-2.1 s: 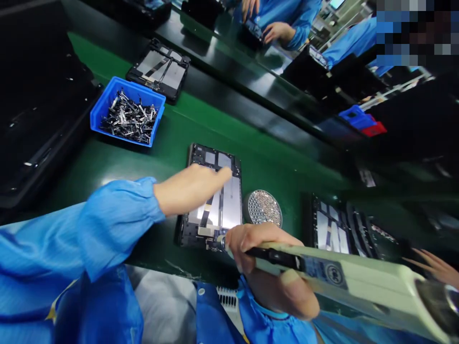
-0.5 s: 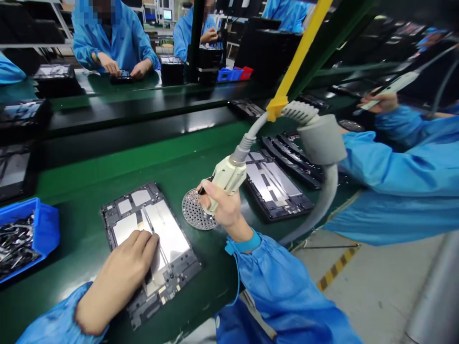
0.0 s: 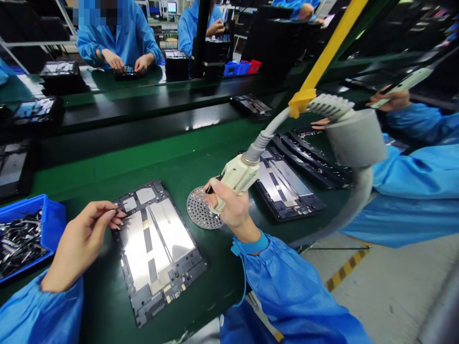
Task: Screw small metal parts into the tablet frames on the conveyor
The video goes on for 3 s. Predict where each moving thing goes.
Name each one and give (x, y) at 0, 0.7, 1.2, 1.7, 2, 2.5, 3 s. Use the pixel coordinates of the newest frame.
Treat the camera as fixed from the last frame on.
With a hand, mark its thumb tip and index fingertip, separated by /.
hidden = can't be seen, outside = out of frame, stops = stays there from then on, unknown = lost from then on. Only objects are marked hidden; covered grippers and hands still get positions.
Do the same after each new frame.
cream electric screwdriver: (234, 179) (234, 199) (193, 213) (155, 212) (76, 177) (70, 179) (72, 183)
small metal bracket: (120, 206) (104, 213) (109, 215) (110, 215) (113, 214) stops
left hand: (118, 210)/(117, 210) (96, 204)/(91, 206) (104, 216)/(109, 217) (105, 218)/(113, 217) (109, 214)/(114, 213) (112, 215)/(118, 214) (111, 215)/(117, 216)
right hand: (208, 180)/(214, 200) (214, 197)/(199, 202) (169, 217)/(160, 220) (126, 215)/(131, 218) (33, 190)/(69, 198) (38, 186)/(61, 196) (36, 193)/(65, 201)

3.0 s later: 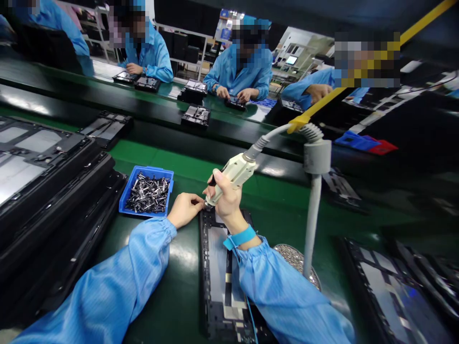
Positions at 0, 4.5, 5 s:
cream electric screwdriver: (232, 176) (409, 278) (403, 275)
right hand: (212, 170)/(210, 181) (372, 257)/(348, 260) (369, 257)/(343, 258)

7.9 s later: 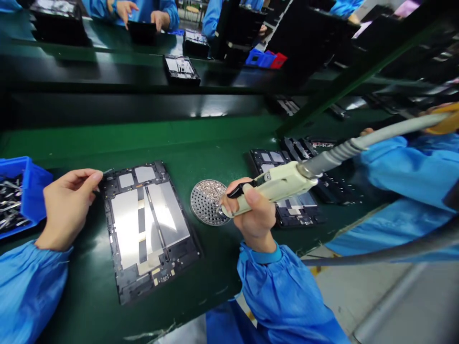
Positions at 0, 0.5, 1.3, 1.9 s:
cream electric screwdriver: (271, 187) (246, 219) (59, 138) (55, 140)
small metal bracket: (107, 172) (99, 183) (106, 181) (103, 182)
left hand: (103, 175)/(100, 173) (95, 181)/(98, 185) (100, 184)/(108, 185) (99, 183)/(105, 186)
right hand: (246, 187)/(232, 192) (232, 217)/(204, 208) (15, 136)/(44, 154) (7, 140)/(45, 159)

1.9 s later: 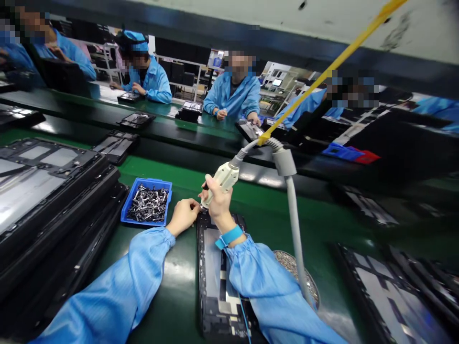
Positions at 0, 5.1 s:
cream electric screwdriver: (222, 182) (391, 284)
left hand: (199, 208)/(201, 212) (191, 206)/(180, 202)
right hand: (206, 175)/(205, 187) (360, 264)/(333, 265)

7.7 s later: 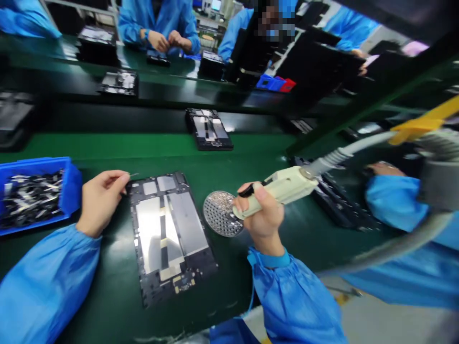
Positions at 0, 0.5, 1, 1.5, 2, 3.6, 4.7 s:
cream electric screwdriver: (278, 191) (253, 189) (152, 148) (123, 145) (116, 145) (299, 193) (279, 194)
black tablet frame with silver panels: (11, 117) (11, 117) (11, 117) (11, 117) (11, 117) (165, 122) (170, 227)
small metal bracket: (134, 174) (135, 184) (136, 186) (136, 185) hidden hidden hidden
left hand: (134, 176)/(130, 177) (130, 184)/(132, 188) (131, 188)/(134, 189) (132, 187)/(136, 190) unknown
right hand: (259, 186)/(245, 193) (230, 186)/(209, 190) (119, 145)/(128, 161) (91, 141)/(107, 159) (84, 141)/(102, 160) (280, 189)/(260, 204) (253, 191)/(249, 211)

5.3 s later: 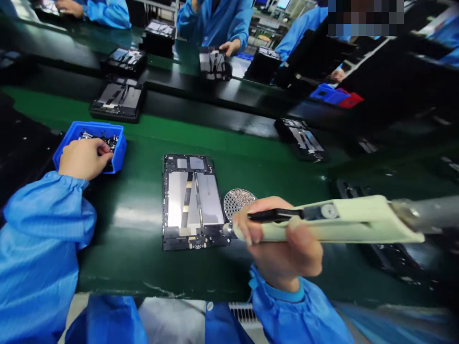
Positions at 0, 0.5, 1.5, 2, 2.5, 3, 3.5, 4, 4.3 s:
cream electric screwdriver: (326, 222) (253, 229) (352, 219) (329, 213) (353, 212) (251, 136) (183, 112) (180, 116) (251, 84)
small metal bracket: hidden hidden (196, 179) (192, 173) (175, 152) (175, 156) (175, 156) (171, 155) hidden
left hand: (111, 157)/(106, 153) (107, 151)/(108, 147) (195, 181)/(189, 180) (190, 173)/(184, 174) (171, 150)/(166, 155) (172, 156)/(169, 159) (172, 156)/(172, 160) (168, 157)/(170, 160) (166, 151)/(165, 155)
right hand: (301, 221)/(259, 214) (226, 235)/(205, 230) (325, 210)/(290, 208) (309, 203)/(278, 204) (341, 203)/(296, 194) (224, 127)/(209, 145) (163, 103)/(164, 120) (159, 107)/(162, 126) (222, 63)/(195, 87)

